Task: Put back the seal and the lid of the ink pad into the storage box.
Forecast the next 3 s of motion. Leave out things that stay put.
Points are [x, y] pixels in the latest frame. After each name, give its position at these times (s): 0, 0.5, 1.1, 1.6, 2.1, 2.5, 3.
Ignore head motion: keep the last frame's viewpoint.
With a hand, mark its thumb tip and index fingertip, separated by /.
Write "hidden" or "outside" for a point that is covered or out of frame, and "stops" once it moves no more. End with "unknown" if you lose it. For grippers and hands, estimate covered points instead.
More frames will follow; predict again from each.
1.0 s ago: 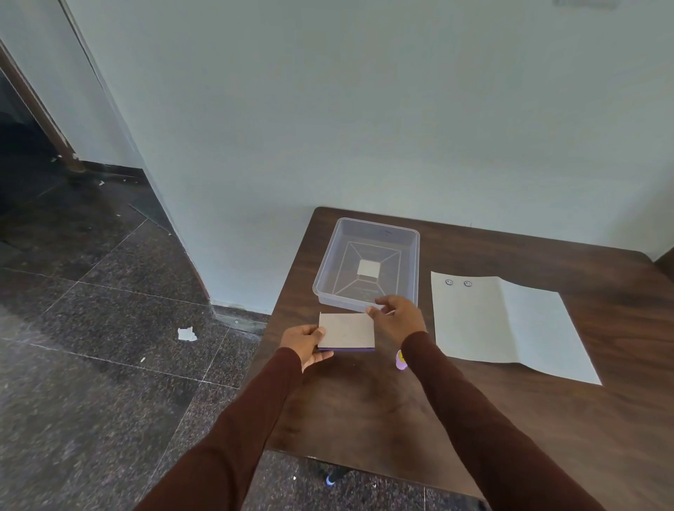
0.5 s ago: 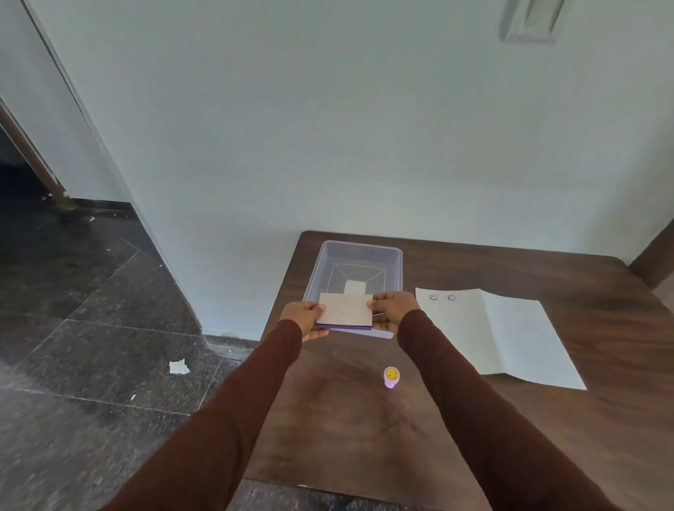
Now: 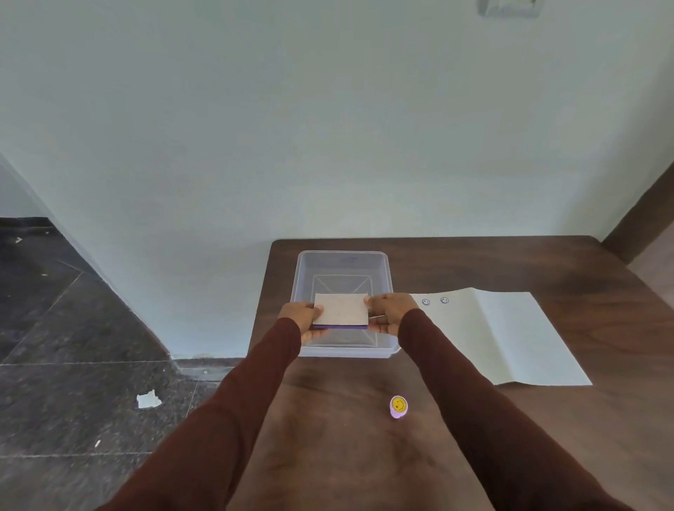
flat white and purple ink pad: [341, 311] [336, 317] [333, 322] [337, 322] [340, 330] [340, 336] [340, 340]
small pink seal stamp with yellow top: [398, 407] [393, 408] [393, 384] [382, 316] [371, 332] stops
left hand: [321, 313]/[319, 311] [318, 319]/[316, 320] [312, 324]/[310, 322] [313, 316]/[313, 318] [317, 312]/[312, 309] [320, 322]/[315, 317] [316, 325]/[314, 319]
right hand: [365, 302]/[368, 306] [392, 409]/[396, 406] [387, 379]/[392, 376] [380, 323]/[375, 318] [366, 328]/[371, 327] [370, 336]/[374, 336] [373, 335]/[374, 332]

